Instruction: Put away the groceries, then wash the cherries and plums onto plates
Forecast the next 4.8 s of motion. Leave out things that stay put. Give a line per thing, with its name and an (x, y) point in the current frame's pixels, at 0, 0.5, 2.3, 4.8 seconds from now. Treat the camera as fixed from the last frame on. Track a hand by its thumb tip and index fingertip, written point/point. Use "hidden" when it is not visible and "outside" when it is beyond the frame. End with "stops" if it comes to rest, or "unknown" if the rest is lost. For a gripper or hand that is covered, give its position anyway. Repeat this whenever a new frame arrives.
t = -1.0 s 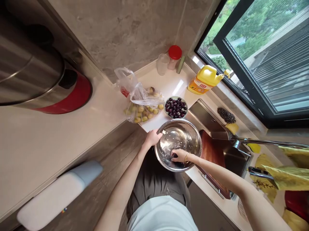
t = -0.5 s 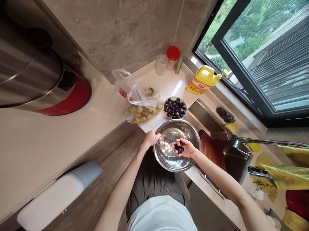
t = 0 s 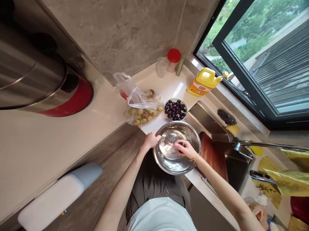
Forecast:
stainless steel bowl: (177, 148) (176, 148) (175, 148) (164, 144)
handful of dark cherries: (181, 148) (180, 112) hidden hidden
left hand: (159, 136)/(161, 136) (159, 136)/(161, 135) (159, 136)/(158, 133) (137, 128)/(138, 125)
right hand: (176, 144)/(174, 146) (174, 114)/(177, 115) (195, 149)/(193, 150) (195, 145)/(198, 142)

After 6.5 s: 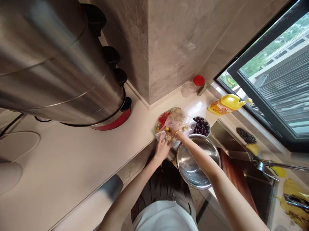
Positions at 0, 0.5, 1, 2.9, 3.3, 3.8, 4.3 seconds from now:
handful of yellow plums: hidden hidden (177, 134) (194, 165) (194, 165) (194, 165) hidden
handful of yellow plums: hidden hidden hidden (174, 127) (184, 127) (188, 151) (186, 153)
left hand: (168, 147)/(171, 144) (167, 143)/(170, 140) (168, 140)/(170, 139) (171, 143)/(173, 142) (171, 140)/(174, 140) (173, 139)/(174, 139) (169, 141)/(174, 132)

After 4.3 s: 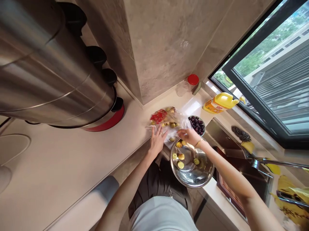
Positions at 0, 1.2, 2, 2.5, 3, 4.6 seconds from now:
left hand: (163, 141)/(168, 132) (163, 138)/(164, 136) (166, 144)/(168, 143) (162, 143)/(164, 141) (163, 140)/(165, 140) (160, 141)/(162, 140)

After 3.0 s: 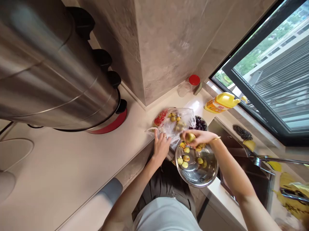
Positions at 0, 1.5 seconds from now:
right hand: (186, 147)/(182, 142) (180, 148)/(172, 145)

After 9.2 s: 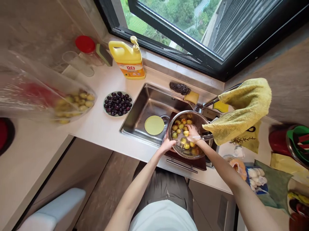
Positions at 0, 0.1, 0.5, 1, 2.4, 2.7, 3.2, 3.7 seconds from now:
stainless steel bowl: (190, 135) (190, 135) (194, 140) (199, 150) stops
yellow plate: (154, 125) (154, 125) (154, 125) (154, 123) (193, 134) (168, 104) (147, 129) (135, 116)
left hand: (177, 144)/(177, 137) (176, 144)/(176, 137) (177, 137)/(177, 138) (149, 124)/(148, 124) (181, 126)/(184, 127) (159, 106)/(163, 106) (136, 132)/(141, 130) (129, 126)/(131, 123)
right hand: (185, 135)/(184, 124) (184, 136)/(183, 124) (187, 159)/(184, 157) (198, 169)/(189, 164) (195, 168)/(193, 167) stops

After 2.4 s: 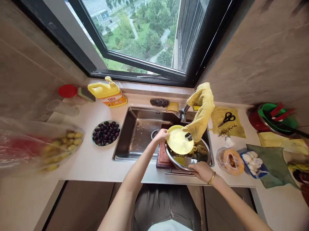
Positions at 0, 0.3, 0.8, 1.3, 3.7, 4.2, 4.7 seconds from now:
yellow plate: (180, 139) (149, 120) (138, 148) (124, 140) (129, 174) stops
left hand: (169, 136)/(172, 135) (142, 124)/(146, 122) (128, 155)/(133, 151) (120, 150)/(121, 147) (170, 161)/(163, 147) stops

